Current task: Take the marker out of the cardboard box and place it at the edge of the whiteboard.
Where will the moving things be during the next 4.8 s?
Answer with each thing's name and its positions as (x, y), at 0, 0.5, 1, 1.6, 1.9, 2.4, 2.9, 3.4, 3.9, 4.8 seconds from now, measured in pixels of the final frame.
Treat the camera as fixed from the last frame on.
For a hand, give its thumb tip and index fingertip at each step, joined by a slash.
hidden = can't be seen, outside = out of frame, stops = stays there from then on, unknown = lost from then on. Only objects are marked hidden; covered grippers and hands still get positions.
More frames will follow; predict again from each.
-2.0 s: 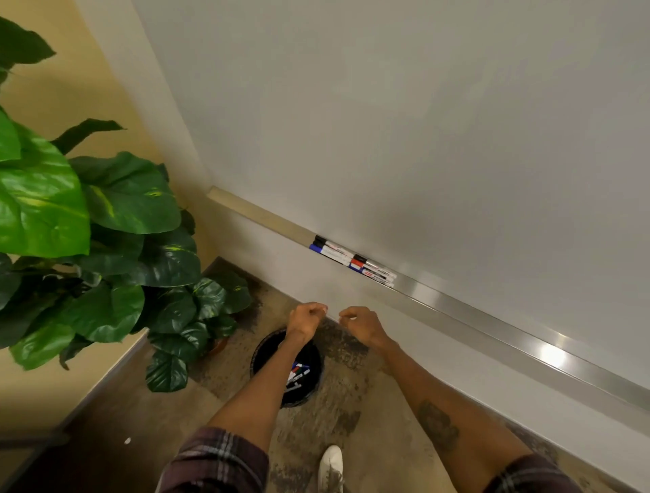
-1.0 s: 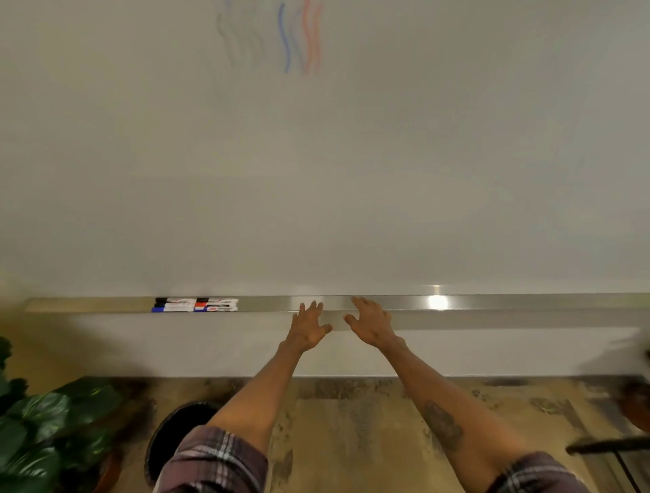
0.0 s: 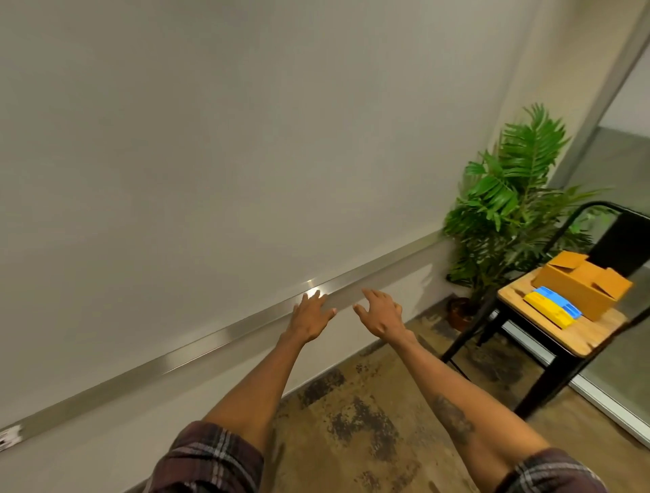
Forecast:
left hand: (337, 308)/(326, 292) (407, 297)/(403, 278) (483, 274)/(481, 259) (539, 266)/(538, 255) (576, 265)/(574, 256) (578, 271)/(588, 270) (583, 269)/(577, 250) (578, 251)/(576, 241) (549, 249)/(561, 239) (561, 256)/(565, 259)
right hand: (359, 303)/(367, 289) (437, 291)/(447, 280) (512, 273)/(524, 266) (576, 274)/(586, 271) (607, 273)/(612, 271) (606, 276)/(605, 273) (600, 273)/(617, 274) (615, 270)/(627, 267) (638, 303)/(643, 294) (612, 276)/(616, 282)

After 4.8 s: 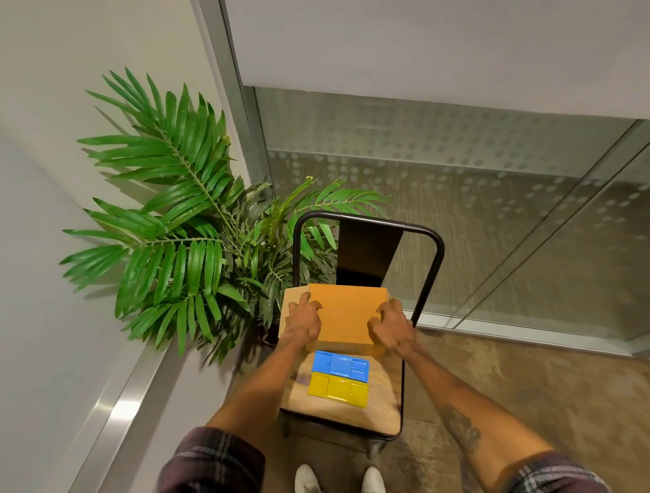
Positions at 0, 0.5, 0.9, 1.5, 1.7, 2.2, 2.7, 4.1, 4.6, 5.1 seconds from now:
bunch of blue and black markers: hidden (338, 319) (338, 319) (338, 319) (338, 319) (338, 319) (338, 319) (322, 311) (326, 312) (319, 298)
left hand: (312, 312)/(318, 305) (330, 324)/(325, 318) (326, 353)/(318, 305) (326, 349)/(313, 313) (321, 326)/(313, 308) (302, 321)/(312, 281) (303, 303)/(311, 282) (311, 296)/(312, 281) (308, 301)/(309, 278) (318, 291)/(310, 284)
right hand: (372, 317)/(378, 314) (368, 338)/(368, 329) (364, 359)/(367, 319) (347, 326)/(350, 311) (355, 322)/(356, 301) (360, 320)/(359, 283) (354, 312)/(352, 288) (327, 317)/(325, 312) (342, 319)/(335, 310) (320, 304)/(315, 293)

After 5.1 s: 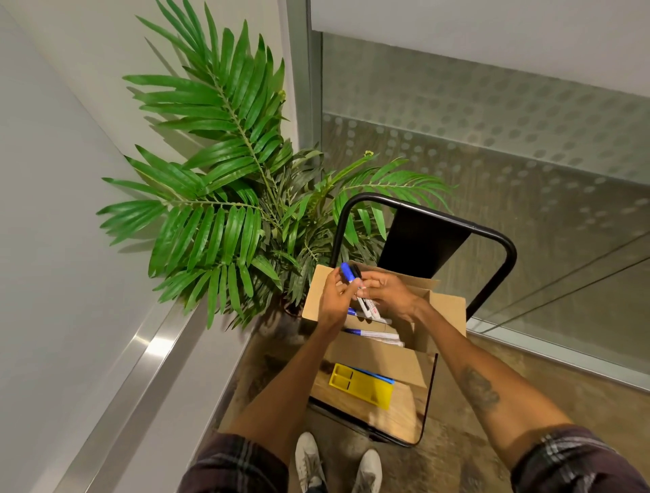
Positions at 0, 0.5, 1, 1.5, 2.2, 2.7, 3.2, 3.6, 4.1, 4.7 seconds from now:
bunch of blue and black markers: (359, 292) (341, 293) (343, 290) (343, 291) (332, 291) (328, 305) (341, 362) (291, 454) outside outside
blue-capped marker: hidden hidden hidden hidden (369, 302) (375, 291) (358, 342) (298, 429) outside outside
left hand: (358, 282)/(349, 272) (341, 282)/(351, 287) (340, 281)/(348, 286) (340, 280)/(348, 285) (331, 278)/(338, 282) (339, 298)/(336, 293) (342, 353)/(346, 345) (291, 434)/(297, 418) outside outside
right hand: (358, 297)/(354, 283) (366, 302)/(363, 303) (372, 336)/(363, 312) (374, 336)/(369, 324) (375, 318)/(374, 316) (368, 314)/(364, 306) (351, 368)/(353, 365) (300, 456)/(315, 452) outside outside

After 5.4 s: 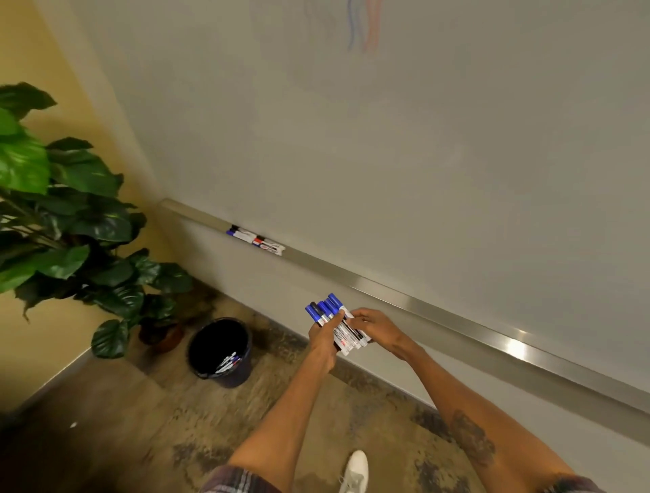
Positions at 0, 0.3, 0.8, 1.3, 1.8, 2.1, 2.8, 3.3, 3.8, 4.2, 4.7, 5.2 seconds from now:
bunch of blue and black markers: (335, 326) (308, 297) (291, 257) (276, 249) (258, 248) (256, 249) (265, 248) (263, 243) (263, 247) (271, 245) stops
blue-capped marker: (345, 312) (318, 285) (300, 252) (296, 245) (292, 254) stops
blue-capped marker: hidden hidden hidden (285, 255) (269, 256) (268, 257) (277, 249) (299, 255) stops
blue-capped marker: hidden hidden hidden hidden hidden hidden (273, 252) (269, 249) (272, 251) (282, 243) (298, 251) (295, 250)
left hand: (346, 316)/(342, 318) (315, 287)/(312, 291) (298, 255)/(295, 260) (284, 247)/(281, 251) (266, 249)/(263, 256) (264, 250)/(262, 257) (276, 248)/(274, 253) (271, 243)/(273, 247) (273, 247)/(272, 254) (282, 245)/(281, 250) stops
right hand: (349, 319)/(346, 321) (323, 290)/(321, 289) (304, 256)/(300, 255) (301, 249)/(298, 248) (298, 257)/(297, 254) (298, 259)/(297, 257) (277, 249)/(276, 250) (303, 255)/(304, 251) (299, 253)/(299, 251) (285, 244)/(283, 245) (299, 266)/(301, 257) (298, 256)/(298, 250)

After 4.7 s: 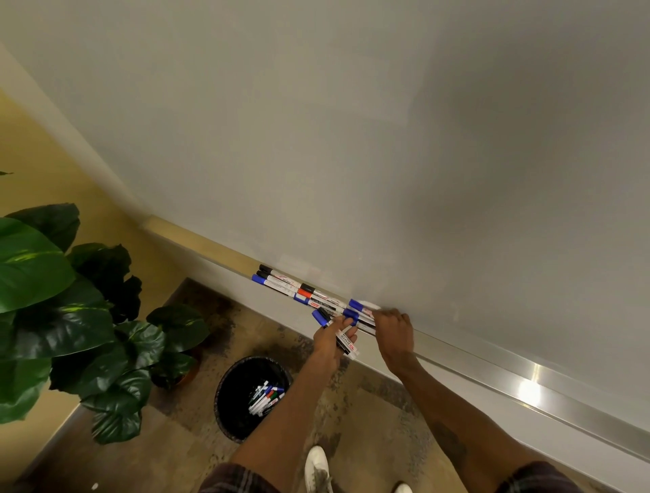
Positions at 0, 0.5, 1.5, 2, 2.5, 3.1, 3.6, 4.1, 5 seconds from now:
bunch of blue and black markers: (335, 331) (338, 328) (393, 338) (417, 343) (413, 344) (412, 345) (418, 349) stops
left hand: (343, 320)/(346, 321) (345, 316)/(347, 316) (402, 328)/(403, 328) (379, 334)/(378, 330) (386, 339)/(384, 338) (382, 338)/(381, 338) (384, 340)/(384, 339) (421, 355)/(414, 328) outside
right hand: (374, 338)/(375, 324) (373, 326)/(371, 314) (400, 349)/(396, 340) (432, 355)/(426, 347) (430, 354)/(424, 343) (429, 354)/(421, 344) (423, 356)/(420, 338) (446, 363)/(461, 345) outside

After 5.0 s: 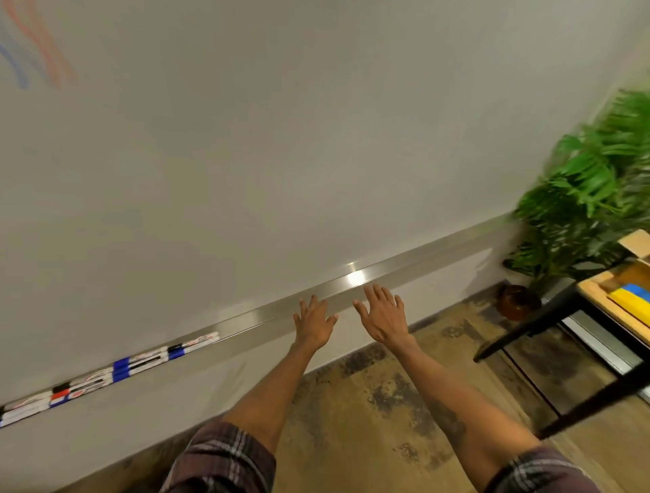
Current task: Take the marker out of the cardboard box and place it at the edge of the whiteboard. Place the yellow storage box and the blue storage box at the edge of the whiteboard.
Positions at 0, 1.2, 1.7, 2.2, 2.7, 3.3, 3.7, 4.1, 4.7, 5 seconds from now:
yellow storage box: (632, 306) (632, 306) (632, 306) (632, 306) (647, 308) (632, 290) (592, 277) (538, 262) (458, 273) (415, 283)
left hand: (339, 313)/(329, 298) (577, 282)/(570, 266) (621, 286)/(612, 274) (637, 287)/(633, 283) (636, 293)/(637, 294) (619, 278)/(617, 276) (574, 266)/(575, 263) (522, 255)/(529, 252) (446, 277)/(452, 272) (400, 292)/(399, 285)
right hand: (362, 300)/(371, 287) (630, 284)/(646, 283) outside outside outside outside (617, 285)/(613, 279) (562, 272)/(559, 268) (491, 276)/(482, 270) (445, 281)/(436, 278)

